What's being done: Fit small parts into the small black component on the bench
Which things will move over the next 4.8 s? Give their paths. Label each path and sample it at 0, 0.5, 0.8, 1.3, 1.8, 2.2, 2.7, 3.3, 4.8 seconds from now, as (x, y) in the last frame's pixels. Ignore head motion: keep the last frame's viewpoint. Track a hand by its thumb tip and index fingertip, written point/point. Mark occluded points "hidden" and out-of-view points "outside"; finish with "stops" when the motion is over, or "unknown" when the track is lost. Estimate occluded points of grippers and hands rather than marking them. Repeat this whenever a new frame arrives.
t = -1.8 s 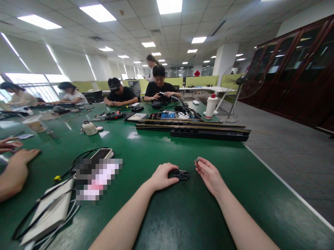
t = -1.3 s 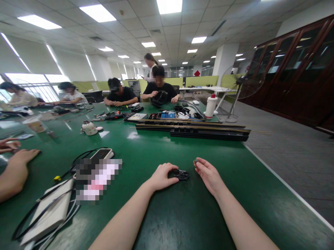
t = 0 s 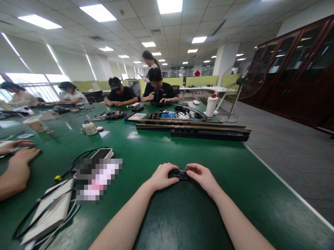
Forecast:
small gray insert part: (186, 169) (182, 172) stops
right hand: (186, 172)/(186, 166) (183, 178)/(181, 173) (183, 181)/(180, 175) (185, 181)/(182, 169) (186, 181)/(182, 170) stops

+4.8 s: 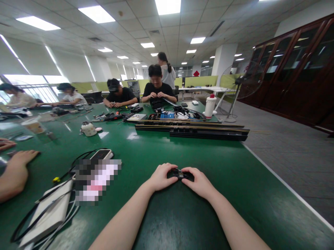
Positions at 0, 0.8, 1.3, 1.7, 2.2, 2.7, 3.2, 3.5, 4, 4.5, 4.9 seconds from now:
small gray insert part: (180, 173) (180, 174) (181, 175) (180, 175) (183, 170) (190, 164) (195, 162) (198, 160) (198, 160) (193, 162) (184, 169)
right hand: (184, 180)/(181, 172) (183, 180)/(179, 173) (183, 181)/(179, 175) (183, 182)/(179, 176) (184, 174)/(183, 169) (189, 167)/(191, 161) (198, 161)/(197, 158) (200, 161)/(199, 158) (200, 161)/(199, 158) (195, 163)/(195, 159) (184, 172)/(183, 167)

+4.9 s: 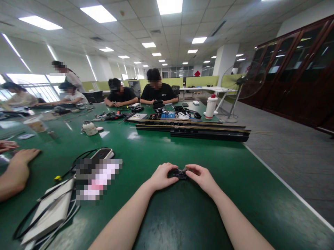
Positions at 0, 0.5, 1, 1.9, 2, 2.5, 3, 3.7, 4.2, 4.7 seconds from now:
small gray insert part: (185, 169) (181, 174) (181, 172) (181, 171) (181, 172) (181, 174) (183, 172) (190, 164) (195, 162) (199, 159)
right hand: (185, 172)/(184, 167) (183, 180)/(179, 175) (185, 181)/(181, 169) (184, 178)/(182, 169) (184, 178)/(182, 169) (183, 180)/(180, 174) (184, 177)/(181, 172) (189, 167)/(190, 163) (197, 162)/(196, 159) (201, 161)/(200, 158)

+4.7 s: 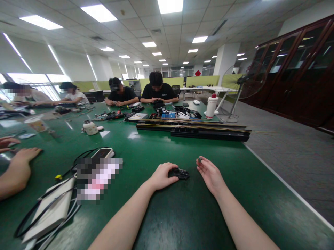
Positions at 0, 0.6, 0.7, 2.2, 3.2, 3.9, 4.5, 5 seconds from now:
small gray insert part: (200, 159) (198, 159) (196, 161) (199, 163) (199, 162) (180, 174) (180, 172) (182, 170)
right hand: (201, 161)/(201, 158) (199, 161)/(199, 159) (198, 161)/(197, 160) (196, 167)/(200, 163) (200, 164)/(202, 159) (184, 178)/(179, 174) (183, 178)/(178, 174) (185, 173)/(182, 170)

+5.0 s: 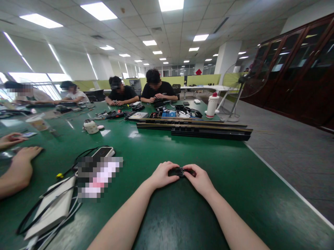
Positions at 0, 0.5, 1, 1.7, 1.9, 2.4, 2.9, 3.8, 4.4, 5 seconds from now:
small gray insert part: (182, 169) (183, 170) (182, 171) (182, 174) (182, 174) (186, 168) (192, 162) (199, 159) (197, 160) (183, 169)
right hand: (185, 172)/(182, 169) (191, 168)/(186, 166) (192, 173)/(184, 168) (184, 179)/(180, 174) (184, 179)/(181, 175) (186, 171)/(185, 167) (193, 164)/(194, 160) (201, 159)/(201, 157) (198, 161)/(199, 158) (183, 174)/(183, 169)

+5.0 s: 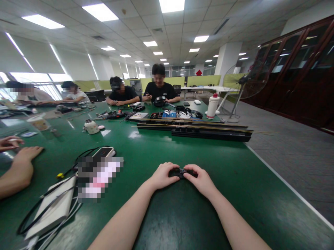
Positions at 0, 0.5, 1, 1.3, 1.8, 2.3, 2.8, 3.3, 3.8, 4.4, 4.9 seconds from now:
small gray insert part: (183, 169) (182, 173) (182, 172) (182, 171) (181, 172) (182, 171) (182, 172) (182, 174) (184, 170) (191, 164) (194, 162)
right hand: (184, 174)/(183, 170) (184, 178)/(180, 174) (187, 179)/(183, 168) (186, 178)/(183, 168) (186, 178)/(183, 169) (186, 178)/(183, 169) (184, 178)/(181, 170) (183, 179)/(180, 175) (185, 174)/(183, 169) (191, 165)/(192, 161) (197, 161)/(196, 159)

